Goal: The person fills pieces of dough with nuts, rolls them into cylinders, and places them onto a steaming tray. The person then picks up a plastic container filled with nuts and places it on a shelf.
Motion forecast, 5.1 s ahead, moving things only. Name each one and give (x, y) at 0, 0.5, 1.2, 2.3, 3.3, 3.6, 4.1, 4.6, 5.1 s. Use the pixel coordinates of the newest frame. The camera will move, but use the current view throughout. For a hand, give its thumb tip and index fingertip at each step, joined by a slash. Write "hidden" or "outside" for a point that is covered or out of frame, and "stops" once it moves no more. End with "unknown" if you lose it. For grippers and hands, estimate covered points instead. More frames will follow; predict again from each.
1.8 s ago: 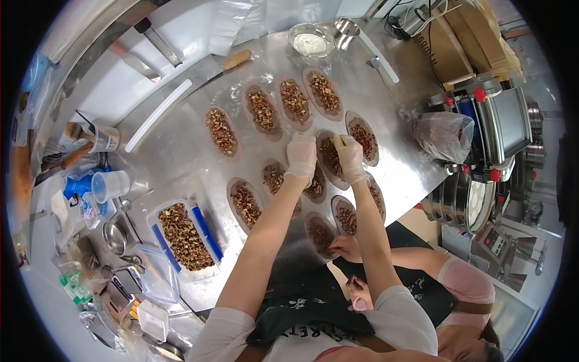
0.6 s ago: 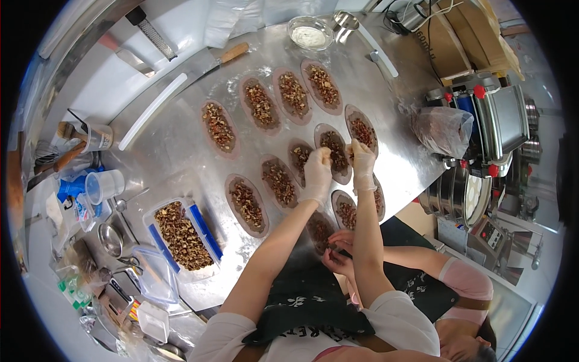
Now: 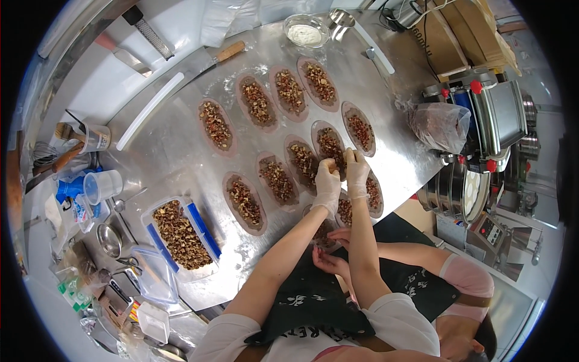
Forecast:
clear plastic container of nuts with blue clips: (181, 234) (181, 234) (181, 234) (181, 234) (181, 234) (181, 234) (181, 234) (183, 232) (383, 175)
left hand: (336, 170)/(333, 161) (336, 173)/(333, 164) (328, 170)/(328, 162) (353, 136)/(349, 122) (356, 147)/(358, 143) (358, 145)/(356, 138) (232, 207)/(224, 200) (169, 249)/(165, 246) (359, 190)/(350, 179)
right hand: (347, 151)/(347, 154) (347, 153)/(344, 155) (365, 141)/(359, 145) (356, 111)/(351, 110) (374, 136)/(371, 132) (370, 135)/(370, 128) (389, 137)/(387, 132) (400, 176)/(397, 169) (429, 152)/(427, 149)

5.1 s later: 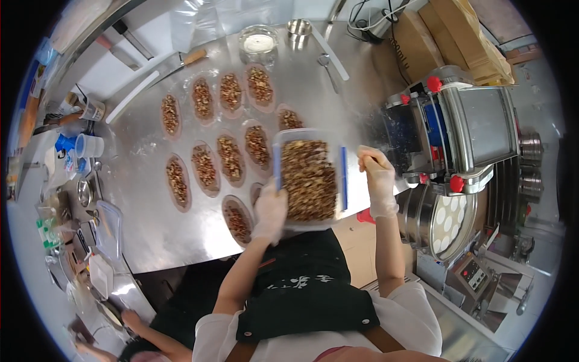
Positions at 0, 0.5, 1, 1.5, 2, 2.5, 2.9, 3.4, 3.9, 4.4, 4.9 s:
clear plastic container of nuts with blue clips: (308, 178) (356, 148) stops
left hand: (281, 190)/(277, 180) (332, 189)/(317, 178) (299, 226)/(296, 218) (295, 212)/(290, 202) (296, 203)/(293, 190) (286, 186)/(284, 174) (285, 178)/(284, 169) (285, 200)/(280, 185) (296, 220)/(288, 205) stops
right hand: (364, 157)/(360, 153) (335, 157)/(345, 140) (357, 132)/(352, 136) (311, 186)/(306, 192) (309, 189)/(305, 187) (298, 171)/(294, 169) (295, 171)/(293, 163) (308, 185)/(307, 179) (310, 200)/(308, 192) stops

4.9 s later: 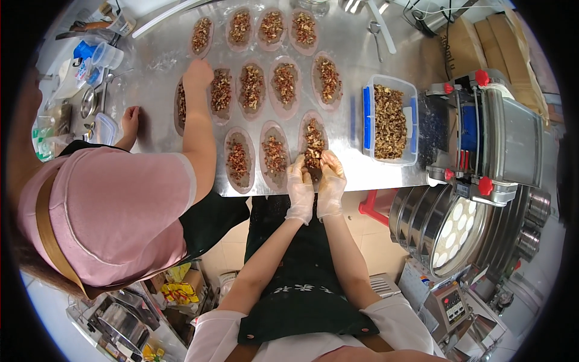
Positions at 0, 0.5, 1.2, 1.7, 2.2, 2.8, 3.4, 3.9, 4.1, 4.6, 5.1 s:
left hand: (305, 176)/(302, 157) (314, 180)/(308, 161) (378, 144)/(379, 128) (359, 144)/(361, 133) (304, 173)/(301, 163) (275, 177)/(270, 162) (271, 164)/(267, 150) (268, 150)/(269, 136) (265, 153)/(265, 140) (265, 157)/(263, 144) (264, 143)/(265, 130)
right hand: (324, 165)/(327, 153) (332, 171)/(333, 163) (374, 141)/(375, 122) (381, 128)/(376, 126) (400, 120)/(396, 123) (284, 160)/(279, 161) (286, 146)/(286, 146) (286, 135)/(282, 135) (292, 132)/(285, 133) (285, 140)/(286, 133) (289, 132)/(290, 126)

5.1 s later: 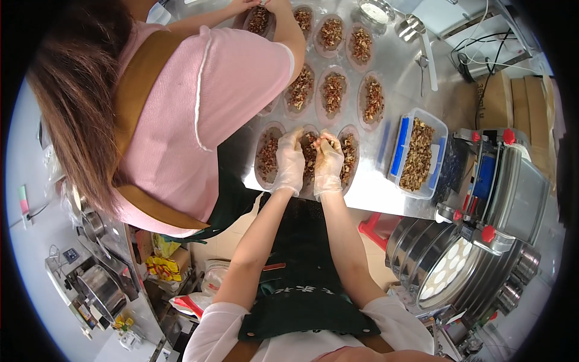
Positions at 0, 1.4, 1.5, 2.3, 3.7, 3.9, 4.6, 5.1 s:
left hand: (298, 143)/(302, 131) (304, 184)/(298, 167) (305, 184)/(299, 167) (264, 158)/(261, 142) (260, 138)/(257, 127) (276, 142)/(278, 132) (375, 185)/(370, 165) (304, 191)/(301, 179)
right hand: (323, 139)/(326, 134) (316, 164)/(316, 157) (319, 163)/(319, 157) (286, 151)/(284, 143) (354, 160)/(351, 149) (410, 150)/(416, 140) (414, 136)/(407, 136) (416, 146)/(407, 149)

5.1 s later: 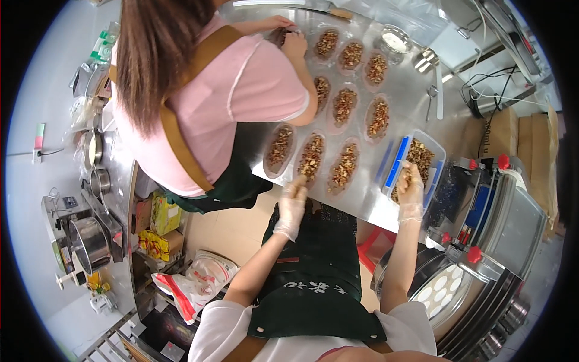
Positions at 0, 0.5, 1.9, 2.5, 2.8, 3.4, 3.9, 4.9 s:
left hand: (303, 189)/(303, 178) (275, 171)/(270, 155) (277, 154)/(275, 140) (277, 146)/(270, 137) (311, 167)/(309, 156) (343, 149)/(339, 141) (336, 115)/(335, 101) (338, 105)/(341, 91)
right hand: (413, 164)/(404, 166) (282, 154)/(280, 153) (289, 142)/(287, 135) (316, 169)/(312, 165) (412, 179)/(408, 174) (402, 136)/(400, 131) (352, 104)/(347, 93) (354, 110)/(352, 100)

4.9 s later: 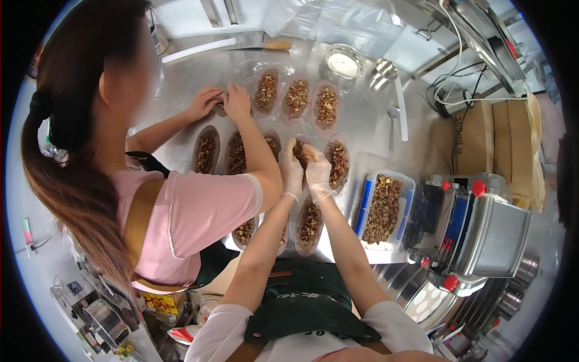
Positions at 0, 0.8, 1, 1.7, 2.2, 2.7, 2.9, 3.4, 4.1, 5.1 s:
left hand: (291, 157)/(291, 140) (305, 183)/(308, 167) (347, 214)/(345, 195) (360, 213)/(360, 196) (314, 141)/(311, 128) (312, 130)/(309, 115) (294, 122)/(290, 111) (281, 104)/(280, 94) (384, 228)/(373, 201) (331, 201)/(330, 190)
right hand: (309, 157)/(305, 147) (387, 207)/(390, 198) (373, 212)/(378, 202) (390, 203)/(391, 198) (330, 126)/(330, 120) (328, 122)/(328, 114) (315, 113)/(315, 105) (301, 94)/(299, 87) (383, 213)/(394, 196) (387, 191)/(387, 184)

